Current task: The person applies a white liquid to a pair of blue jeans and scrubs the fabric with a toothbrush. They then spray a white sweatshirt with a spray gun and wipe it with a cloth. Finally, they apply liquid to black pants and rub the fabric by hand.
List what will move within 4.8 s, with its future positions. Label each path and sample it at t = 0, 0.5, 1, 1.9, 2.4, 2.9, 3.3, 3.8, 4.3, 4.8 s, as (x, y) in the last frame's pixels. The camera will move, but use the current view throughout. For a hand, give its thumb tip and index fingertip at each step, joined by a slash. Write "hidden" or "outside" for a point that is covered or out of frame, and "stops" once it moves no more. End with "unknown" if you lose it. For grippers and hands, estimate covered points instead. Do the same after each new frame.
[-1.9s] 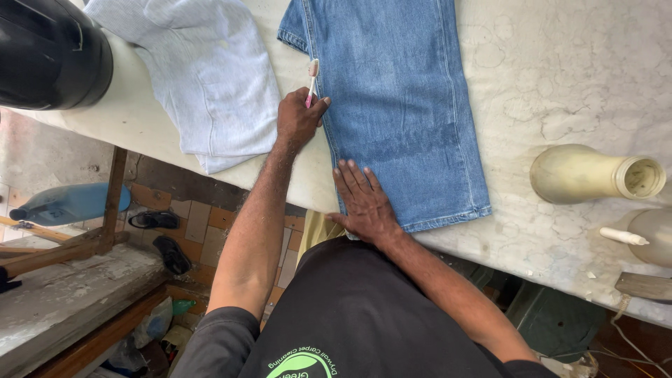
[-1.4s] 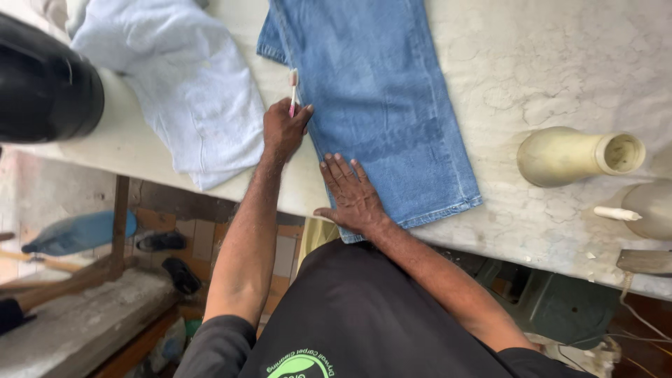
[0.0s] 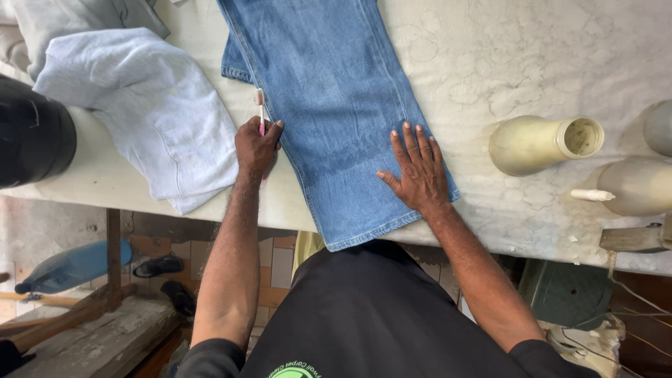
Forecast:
blue jeans: (331, 100) (331, 100) (331, 100) (331, 100) (331, 100) (306, 34) (288, 12) outside outside outside
pink and white toothbrush: (261, 121) (261, 121) (260, 122) (260, 127) (267, 129) (284, 120) (300, 52) (230, 1) (346, 173) (415, 233)
left hand: (280, 122)/(273, 135) (280, 122)/(273, 135) (276, 119)/(271, 132) (275, 122)/(271, 130) (285, 123)/(279, 135) (298, 124)/(293, 135) (311, 60)/(311, 70) (247, 12)/outside (334, 193)/(346, 139) (339, 193)/(343, 176)
right hand: (378, 176)/(395, 134) (376, 168)/(398, 128) (359, 160)/(385, 121) (303, 194)/(303, 149) (355, 141)/(387, 104) (409, 199)/(460, 191) (430, 124)/(449, 103) (412, 51)/(437, 31) (342, 179)/(336, 173) (427, 226)/(419, 217)

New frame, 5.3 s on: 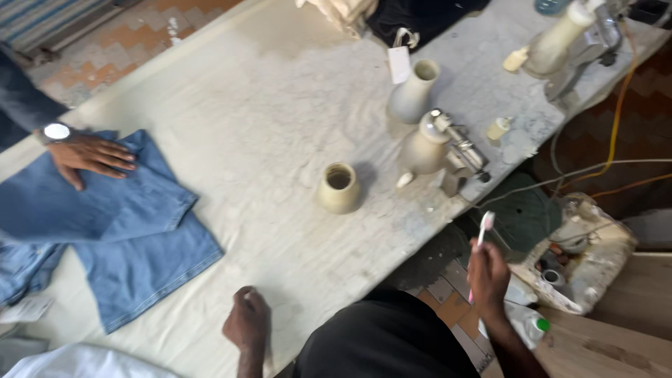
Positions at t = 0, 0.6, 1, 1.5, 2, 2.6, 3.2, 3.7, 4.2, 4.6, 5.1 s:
white NY sweatshirt: (84, 364) (84, 364) (84, 364) (84, 364) (84, 364) outside (231, 310) (230, 310) (112, 251) (189, 224) (233, 246)
left hand: (253, 293)/(249, 290) (246, 293)/(243, 289) (247, 288)/(245, 288) (264, 291)/(261, 288) (185, 369)/(175, 360) outside/(147, 372) (208, 356)/(193, 360) (197, 357)/(191, 347) outside (168, 335)/(141, 331) (228, 351)/(223, 341)
right hand: (477, 245)/(471, 241) (508, 135)/(512, 125) outside/(372, 377) unknown

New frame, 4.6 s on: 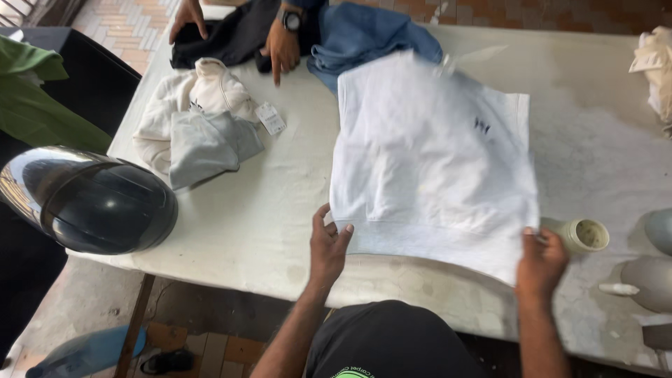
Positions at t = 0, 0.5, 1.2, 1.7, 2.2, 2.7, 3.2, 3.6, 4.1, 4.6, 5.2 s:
white NY sweatshirt: (433, 168) (423, 207) (422, 213) stops
left hand: (350, 223)/(331, 203) (346, 270)/(346, 259) (398, 244)/(404, 228) (393, 243)/(398, 230) (396, 246)/(400, 235) (396, 246)/(401, 236) (394, 243)/(398, 232) (393, 240)/(398, 229) (391, 244)/(396, 232) (385, 243)/(392, 234) (378, 241)/(382, 236)
right hand: (526, 224)/(530, 228) (485, 279)/(495, 268) (410, 247)/(414, 237) (415, 246)/(419, 241) (420, 248)/(418, 244) (421, 249)/(426, 245) (417, 244)/(423, 239) (416, 251)/(420, 245) (464, 304)/(467, 304) (519, 340)/(515, 333) outside

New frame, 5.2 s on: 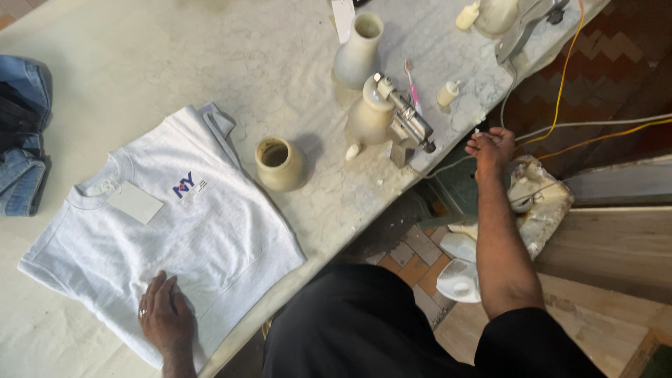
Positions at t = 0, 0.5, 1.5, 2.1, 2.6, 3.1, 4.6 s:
white NY sweatshirt: (168, 236) (168, 236) (179, 231) (149, 335) (255, 243) (254, 215) (244, 215)
metal spray gun with bottle: (388, 118) (388, 118) (388, 118) (388, 118) (388, 118) (388, 118) (393, 224)
left hand: (174, 288)/(175, 279) (168, 289)/(171, 280) (231, 316)/(227, 308) outside/(220, 334) (248, 174)/(255, 173) (241, 146)/(231, 150) (299, 153)/(262, 133)
right hand: (477, 130)/(492, 124) (463, 132)/(465, 135) (245, 301)/(244, 301) (269, 368)/(230, 344) (341, 207)/(316, 185) (285, 127)/(273, 131) (393, 261)/(400, 232)

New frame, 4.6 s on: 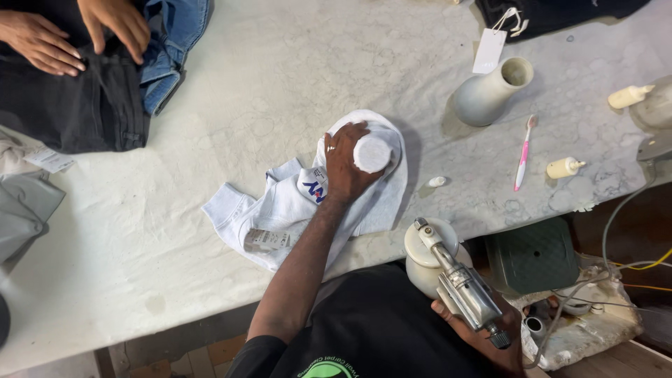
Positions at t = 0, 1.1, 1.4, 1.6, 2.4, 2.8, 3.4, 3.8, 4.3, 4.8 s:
metal spray gun with bottle: (452, 273) (441, 271) (439, 270) (436, 269) (436, 268) (429, 267) (428, 268) (428, 268) (431, 263) (434, 261)
left hand: (392, 164)/(368, 131) (394, 170)/(367, 136) (394, 170)/(367, 136) (393, 171)/(367, 136) (393, 172)/(366, 138) (394, 170)/(365, 136) (391, 169)/(363, 136) (391, 170)/(362, 137) (385, 168)/(351, 133) (382, 162)/(348, 125)
right hand: (435, 307)/(454, 284) (420, 301)/(442, 283) (419, 301)/(441, 281) (417, 300)/(438, 281) (417, 298)/(439, 279) (413, 299)/(436, 273) (413, 297)/(437, 273) (412, 298)/(435, 273) (413, 293)/(434, 274) (416, 291)/(432, 277)

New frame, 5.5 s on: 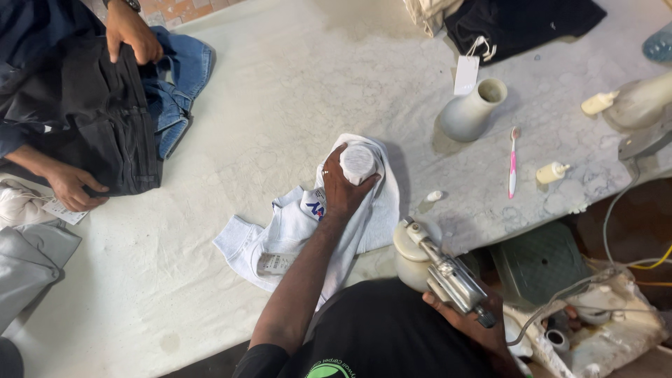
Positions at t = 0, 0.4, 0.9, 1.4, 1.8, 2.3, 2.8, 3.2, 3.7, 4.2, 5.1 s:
white NY sweatshirt: (313, 218) (317, 217) (315, 217) (314, 217) (326, 207) (277, 274) (50, 357) (64, 340) stops
metal spray gun with bottle: (439, 271) (508, 225) (482, 179) (491, 180) stops
black pants: (89, 121) (89, 121) (89, 121) (89, 121) (89, 121) (89, 121) (89, 121) (151, 202) (182, 192) (210, 188) (220, 186)
left hand: (377, 179)/(342, 144) (360, 178)/(326, 153) (322, 161)/(323, 153) (335, 181)/(315, 164) (334, 235)/(304, 212) (208, 296)/(220, 293) (29, 337)/outside (189, 261)/(176, 274) (208, 262)/(197, 266) (286, 250)/(273, 258) (252, 235)/(233, 236)
right hand: (432, 301)/(444, 283) (493, 249)/(508, 241) (465, 204)/(480, 194) (392, 160)/(397, 143) (403, 116)/(397, 119) (336, 253)/(336, 250) (316, 278)/(318, 274) (284, 208)/(285, 204) (240, 153)/(238, 145) (281, 174)/(278, 149) (487, 201)/(503, 188)

